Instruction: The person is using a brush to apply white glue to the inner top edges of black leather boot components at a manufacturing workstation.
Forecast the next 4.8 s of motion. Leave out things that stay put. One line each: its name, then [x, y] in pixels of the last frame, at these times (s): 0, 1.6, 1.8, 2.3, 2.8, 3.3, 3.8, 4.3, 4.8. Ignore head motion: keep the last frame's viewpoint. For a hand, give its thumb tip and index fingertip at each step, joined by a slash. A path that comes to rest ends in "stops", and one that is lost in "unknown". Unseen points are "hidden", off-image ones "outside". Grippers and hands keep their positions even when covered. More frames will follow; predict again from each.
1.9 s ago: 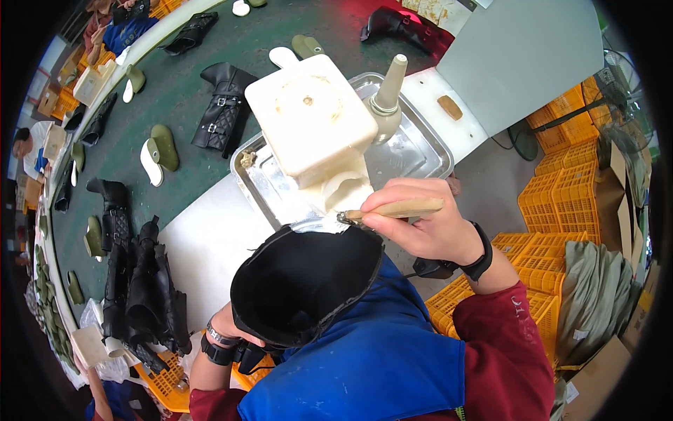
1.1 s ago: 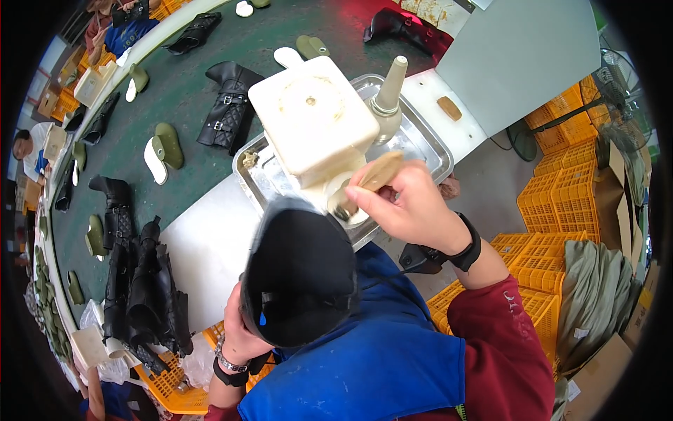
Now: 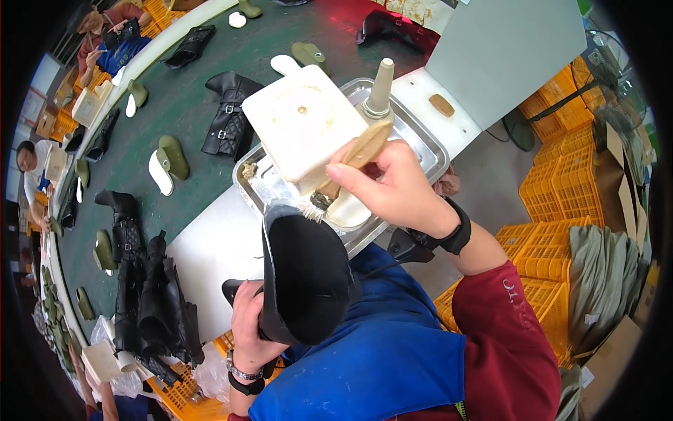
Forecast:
wooden-handled glue brush: [349, 166] [349, 195] [348, 191] [392, 180] [388, 187] [372, 167] [350, 196] [352, 181] [343, 195]
black leather buckled boot upper: [305, 276] [271, 258] [272, 259] [241, 302] [218, 262] [270, 250] [258, 250] [254, 251] [249, 250]
left hand: [301, 325]/[271, 291] [289, 304]/[243, 278] [292, 306]/[239, 278] [218, 343]/[237, 277] [255, 315]/[215, 270] [295, 299]/[246, 266] [290, 300]/[236, 269] [289, 301]/[231, 271] [284, 299]/[225, 272]
right hand: [333, 175]/[333, 171] [339, 197]/[336, 196] [333, 193]/[331, 190] [386, 175]/[380, 178] [379, 188]/[381, 189] [369, 154]/[359, 163] [334, 201]/[334, 200] [340, 178]/[336, 181] [335, 191]/[330, 197]

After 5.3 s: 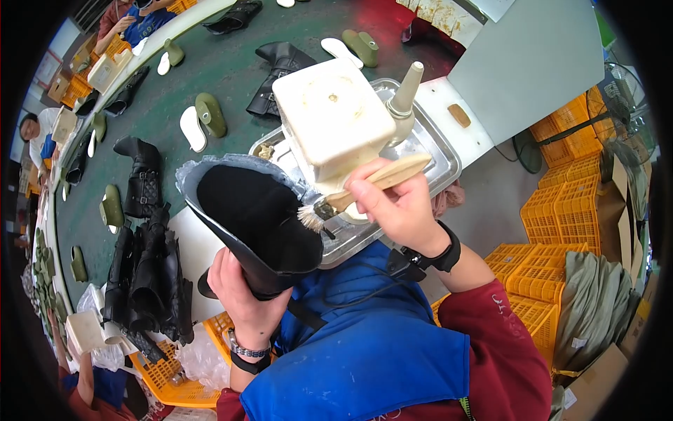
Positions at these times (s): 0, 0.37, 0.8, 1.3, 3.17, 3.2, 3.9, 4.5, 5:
wooden-handled glue brush: [365, 188] [356, 221] [360, 206] [366, 212] [301, 228] [305, 226] [322, 224] [358, 201] [339, 201]
left hand: [282, 280]/[237, 248] [268, 268]/[240, 253] [274, 275]/[236, 255] [265, 271]/[224, 242] unknown
right hand: [358, 184]/[352, 184] [342, 230]/[339, 230] [341, 213]/[342, 207] [360, 214]/[356, 215] [297, 258]/[284, 247] [299, 254]/[289, 244] [310, 254]/[297, 248] [357, 217]/[365, 206] [330, 227]/[325, 219]

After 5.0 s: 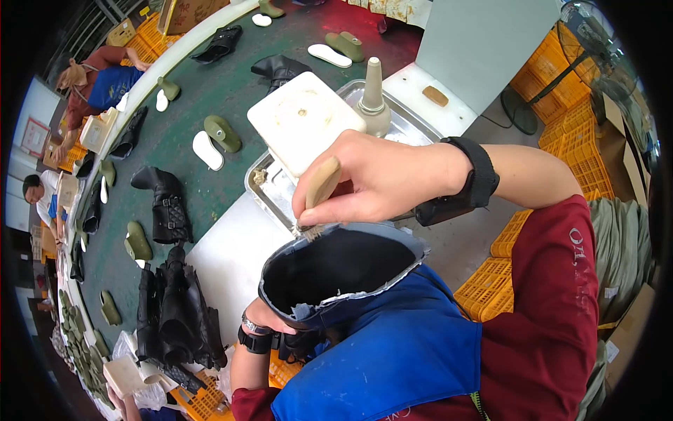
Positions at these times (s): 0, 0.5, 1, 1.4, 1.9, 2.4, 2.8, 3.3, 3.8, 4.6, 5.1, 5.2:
wooden-handled glue brush: [319, 197] [378, 127] [380, 166] [396, 169] [534, 123] [424, 175] [437, 166] [422, 167] [429, 162] [431, 161] [313, 238] [313, 234]
black leather buckled boot upper: hidden [277, 277] [238, 257] [215, 254] [194, 265] [103, 309] [79, 277] [124, 277] stops
black leather buckled boot upper: hidden hidden hidden hidden hidden hidden [153, 313] [153, 313] [153, 313] [72, 342] [207, 214] [207, 214]
right hand: [315, 221]/[311, 215] [379, 126]/[369, 131] [386, 158]/[372, 162] [398, 163]/[384, 164] [541, 121]/[527, 116] [435, 167]/[425, 169] [447, 160]/[438, 160] [432, 156]/[428, 155] [436, 154]/[425, 154] [440, 155]/[430, 155] [295, 237]/[276, 224] [289, 231]/[270, 212]

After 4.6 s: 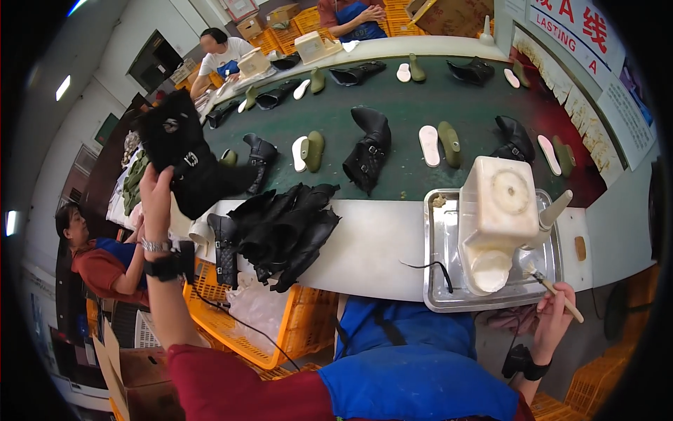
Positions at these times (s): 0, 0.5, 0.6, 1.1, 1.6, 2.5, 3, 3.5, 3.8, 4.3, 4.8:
wooden-handled glue brush: [553, 290] [465, 275] [469, 273] [432, 277] [401, 308] [495, 268] [486, 266] [557, 295] [610, 310] [528, 279] [502, 278]
black leather buckled boot upper: [189, 158] [406, 197] [405, 196] [412, 215] [403, 231] [406, 234] [402, 232] [373, 238] [359, 241] [340, 245] [373, 275]
left hand: [174, 168]/[175, 158] [373, 230]/[384, 217] [378, 232]/[388, 217] [380, 300]/[396, 280] [401, 297]/[374, 225] [401, 286]/[383, 240] [398, 294]/[398, 237] [331, 232]/[335, 213] [342, 248]/[351, 226] [277, 340]/[284, 310] [327, 338]/[342, 303]
right hand: [561, 291]/[556, 286] [458, 265]/[452, 247] [459, 258]/[457, 236] [413, 265]/[422, 266] [387, 298]/[386, 274] [481, 257]/[471, 253] [481, 252]/[469, 257] [565, 280]/[549, 289] [608, 299]/[601, 301] [522, 276]/[519, 277] [496, 277]/[498, 283]

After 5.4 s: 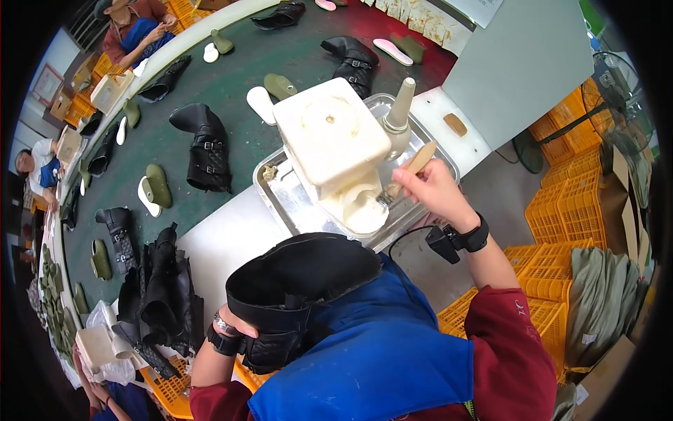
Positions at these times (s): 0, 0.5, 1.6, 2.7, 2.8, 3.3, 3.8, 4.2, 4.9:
wooden-handled glue brush: [408, 174] [372, 219] [361, 193] [355, 200] [354, 197] [369, 176] [350, 216] [385, 211] [400, 193]
black leather buckled boot upper: [294, 292] hidden [301, 291] [281, 274] [285, 277] [283, 279] [175, 218] hidden hidden
right hand: [396, 174]/[394, 180] [354, 232]/[348, 227] [345, 203]/[344, 201] [345, 195]/[339, 204] [344, 189]/[337, 198] [364, 171]/[356, 177] [348, 218]/[363, 224] [372, 206]/[384, 217] [392, 189]/[387, 202]

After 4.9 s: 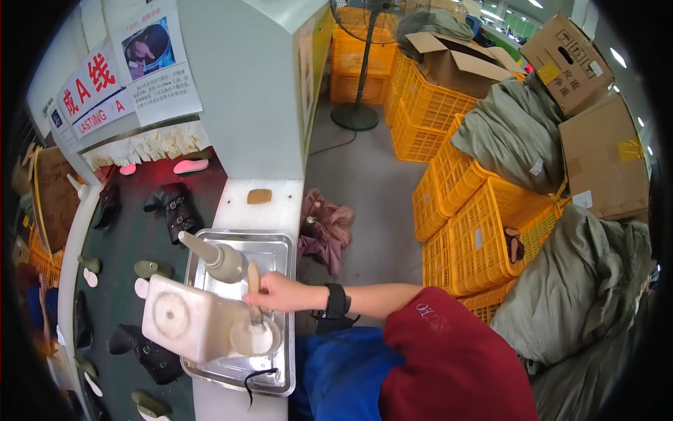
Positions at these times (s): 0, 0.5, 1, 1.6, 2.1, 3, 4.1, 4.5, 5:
wooden-handled glue brush: [254, 295] [234, 320] [214, 352] [218, 356] [210, 335] [238, 385] [255, 335] [229, 325] [233, 411]
black leather buckled boot upper: hidden [212, 417] [223, 412] [206, 410] [214, 411] outside outside outside outside
left hand: [221, 418]/[177, 401] [257, 420]/outside [268, 418]/outside [247, 418]/outside [259, 419]/outside outside outside outside outside/[234, 416]
right hand: [245, 300]/[256, 307] [226, 311]/[229, 323] [207, 364]/[208, 361] [216, 371]/[220, 368] [200, 340]/[204, 342] [238, 399]/[238, 397] [252, 343]/[257, 337] [225, 331]/[231, 333] outside

